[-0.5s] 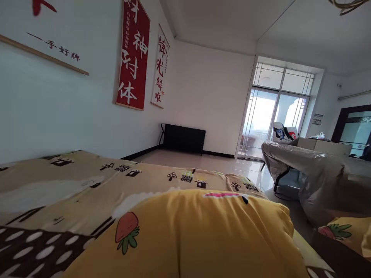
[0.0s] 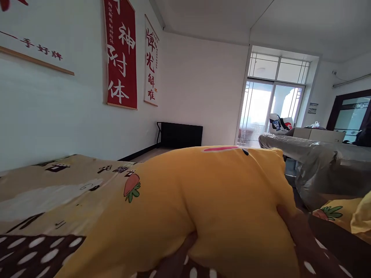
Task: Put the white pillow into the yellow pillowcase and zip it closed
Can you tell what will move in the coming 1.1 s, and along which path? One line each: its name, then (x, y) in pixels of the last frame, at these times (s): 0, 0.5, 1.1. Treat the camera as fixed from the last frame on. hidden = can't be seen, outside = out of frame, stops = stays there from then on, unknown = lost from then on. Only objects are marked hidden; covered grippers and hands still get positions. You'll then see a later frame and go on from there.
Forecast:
yellow pillow with carrot print: hidden (195, 202) (197, 211)

